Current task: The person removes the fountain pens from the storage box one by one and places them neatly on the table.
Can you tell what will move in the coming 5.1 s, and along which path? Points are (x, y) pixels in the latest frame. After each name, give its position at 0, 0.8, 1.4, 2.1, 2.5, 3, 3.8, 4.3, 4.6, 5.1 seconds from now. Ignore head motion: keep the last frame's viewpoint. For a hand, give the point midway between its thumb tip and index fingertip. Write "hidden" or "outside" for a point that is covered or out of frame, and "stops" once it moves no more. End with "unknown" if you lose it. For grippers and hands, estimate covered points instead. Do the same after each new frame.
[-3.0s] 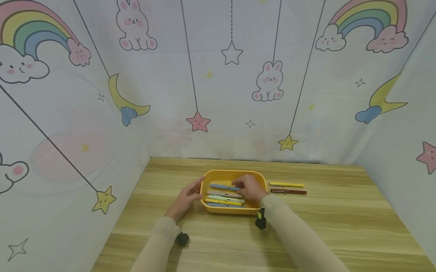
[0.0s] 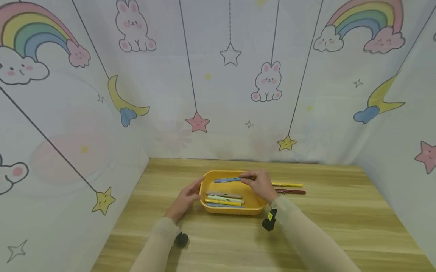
blue fountain pen: (232, 180) (239, 179) (247, 179) (252, 179) (254, 180) (259, 180) (275, 181) (287, 185) (289, 190) (289, 198)
right hand: (236, 178) (242, 177) (250, 177) (256, 177) (258, 178) (263, 178) (280, 180) (291, 184) (294, 189) (291, 196)

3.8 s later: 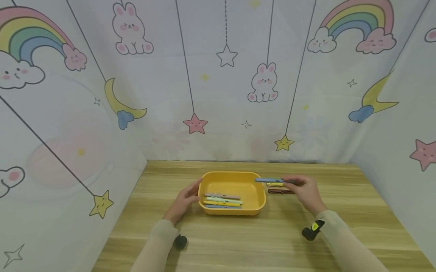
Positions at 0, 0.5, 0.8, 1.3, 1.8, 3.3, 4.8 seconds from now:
blue fountain pen: (273, 181) (285, 184) (287, 190) (287, 197) stops
right hand: (277, 180) (289, 184) (291, 189) (289, 196) (289, 199) (289, 198) (276, 182)

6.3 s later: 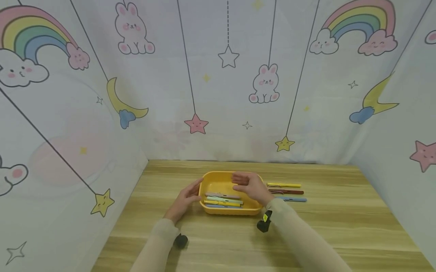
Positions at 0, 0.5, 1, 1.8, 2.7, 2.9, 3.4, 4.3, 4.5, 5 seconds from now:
pale pink fountain pen: (223, 196) (223, 196) (223, 196) (224, 195) (226, 187) (227, 187) (228, 182) (230, 180) (231, 180) (237, 182)
right hand: (229, 179) (226, 187) (226, 190) (226, 192) (227, 188) (228, 186) (229, 183) (232, 180) (233, 179) (239, 180)

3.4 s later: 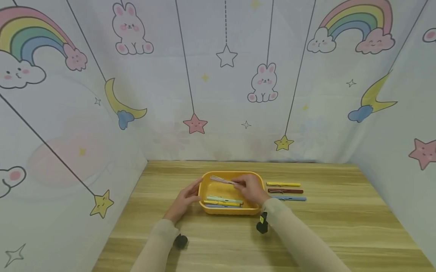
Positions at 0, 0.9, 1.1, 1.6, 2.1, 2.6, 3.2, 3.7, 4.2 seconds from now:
pale pink fountain pen: (228, 181) (229, 180) (230, 180) (236, 181) (246, 182) (260, 182) (277, 187) (288, 190) (289, 200)
right hand: (229, 182) (231, 180) (233, 179) (239, 180) (249, 181) (263, 181) (280, 184) (293, 186) (291, 196)

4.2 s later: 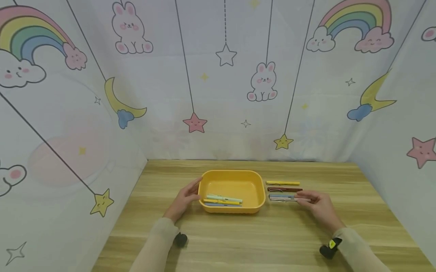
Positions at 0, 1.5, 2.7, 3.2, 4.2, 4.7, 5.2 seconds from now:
right hand: (291, 194) (288, 202) (289, 202) (289, 200) (263, 174) (244, 173) (229, 177)

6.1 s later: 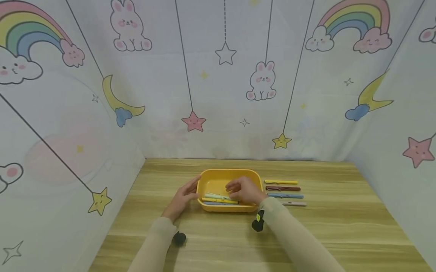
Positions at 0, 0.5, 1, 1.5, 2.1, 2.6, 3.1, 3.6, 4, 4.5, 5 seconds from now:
mint green fountain pen: (223, 196) (223, 196) (223, 197) (225, 195) (226, 194) (227, 190) (228, 185) (229, 181) (231, 178) (237, 177) (240, 177)
right hand: (223, 191) (224, 195) (224, 195) (225, 194) (226, 193) (228, 190) (230, 188) (232, 183) (235, 179) (240, 177) (245, 176)

